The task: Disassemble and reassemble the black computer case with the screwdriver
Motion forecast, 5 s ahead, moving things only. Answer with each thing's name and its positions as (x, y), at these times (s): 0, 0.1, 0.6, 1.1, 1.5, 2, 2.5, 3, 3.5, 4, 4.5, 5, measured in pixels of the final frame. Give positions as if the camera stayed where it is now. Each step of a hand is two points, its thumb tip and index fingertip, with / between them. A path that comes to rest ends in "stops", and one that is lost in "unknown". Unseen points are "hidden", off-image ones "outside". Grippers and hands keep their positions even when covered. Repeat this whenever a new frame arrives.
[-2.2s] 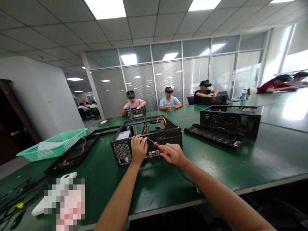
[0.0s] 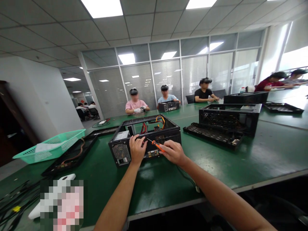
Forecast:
orange-handled screwdriver: (156, 145) (157, 147) (157, 145) (158, 145) (158, 146) (158, 146) (163, 142) (167, 145) (161, 137) (157, 117) (202, 104) hidden
open black computer case with colorful wires: (145, 138) (145, 138) (145, 138) (145, 138) (145, 138) (145, 138) (145, 138) (145, 138) (144, 132) (142, 113) stops
left hand: (146, 142)/(146, 138) (146, 142)/(146, 138) (146, 142)/(147, 139) (146, 142)/(147, 138) (147, 140)/(147, 137) (147, 140)/(147, 138) (148, 140)/(147, 140) (146, 153)/(146, 155) (145, 144)/(145, 144) (139, 126)/(140, 126) (164, 136)/(165, 139) (167, 142)/(170, 143)
right hand: (161, 153)/(160, 149) (160, 155)/(162, 151) (161, 153)/(159, 149) (160, 154)/(161, 149) (160, 155)/(161, 150) (159, 155)/(161, 148) (166, 147)/(166, 141) (166, 145)/(168, 142) (158, 139)/(159, 136) (155, 116)/(158, 118) (198, 105)/(199, 104) (209, 108)/(212, 109)

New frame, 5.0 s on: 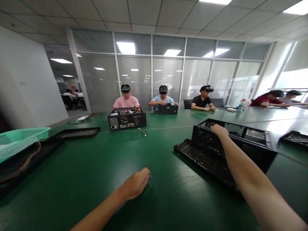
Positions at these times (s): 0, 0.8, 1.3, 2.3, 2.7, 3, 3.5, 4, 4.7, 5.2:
orange-handled screwdriver: hidden hidden (85, 173) (116, 185) (127, 190) (129, 192) (126, 194) (133, 201) (135, 211) (127, 217)
open black computer case with perforated front: (232, 144) (108, 169) (81, 181) (87, 176) stops
black plastic front panel: (205, 164) outside (98, 223) outside outside stops
left hand: (149, 178)/(152, 179) outside (95, 230)/(99, 229) (113, 221)/(113, 224) outside/(118, 229) outside outside outside outside/(125, 225) outside/(124, 228)
right hand: (212, 126)/(215, 128) (88, 160)/(93, 155) (90, 186)/(89, 172) (121, 194)/(121, 184) (132, 192)/(131, 185) (137, 190)/(135, 185) (134, 191)/(132, 187) (146, 186)/(141, 190) (137, 196)/(139, 203) (130, 200)/(130, 197)

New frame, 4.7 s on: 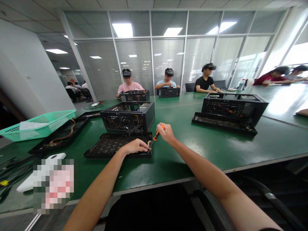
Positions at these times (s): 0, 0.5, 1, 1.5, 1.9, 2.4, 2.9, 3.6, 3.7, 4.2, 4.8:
orange-handled screwdriver: (157, 134) (153, 135) (151, 132) (151, 133) stops
right hand: (157, 126)/(158, 132) (154, 126)/(153, 128) (152, 128)/(149, 125) (151, 129)/(151, 126) (151, 129)/(151, 126) (153, 128)/(150, 124) (153, 127)/(153, 126) (153, 128)/(154, 128) (153, 128)/(152, 127) (153, 129)/(154, 129) (153, 129)/(156, 129)

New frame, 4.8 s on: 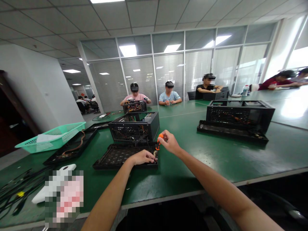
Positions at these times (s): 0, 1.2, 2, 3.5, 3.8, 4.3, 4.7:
orange-handled screwdriver: (158, 144) (154, 165) (153, 118) (172, 115) (132, 126) (128, 126) (161, 138)
open black computer case with perforated front: (134, 128) (134, 126) (137, 109) stops
black plastic front panel: (125, 157) (130, 147) (140, 116) (144, 110) stops
open black computer case with silver power supply: (240, 117) (240, 117) (240, 117) (198, 128) (157, 135) (131, 133) (128, 130)
black plastic front panel: (231, 132) (231, 132) (231, 132) hidden (155, 170) (131, 163) (125, 158)
left hand: (155, 163)/(157, 161) (129, 162)/(129, 166) (142, 127)/(142, 128) unknown
right hand: (159, 139)/(161, 139) (147, 156)/(147, 160) (153, 117)/(151, 119) (169, 116)/(175, 117) (130, 127)/(137, 127) (122, 129)/(124, 125) (164, 134)/(157, 136)

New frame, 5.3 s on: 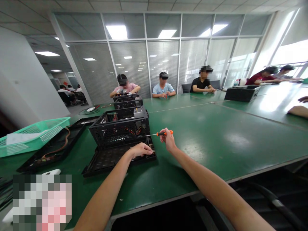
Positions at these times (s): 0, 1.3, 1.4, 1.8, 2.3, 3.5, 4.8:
orange-handled screwdriver: (161, 133) (159, 136) (161, 135) (163, 133) (162, 140) (161, 141) (153, 140)
right hand: (166, 128)/(161, 133) (164, 130)/(159, 135) (166, 129)/(160, 134) (168, 127)/(163, 133) (161, 133)/(161, 140) (159, 134)/(161, 141) (154, 137)/(151, 131)

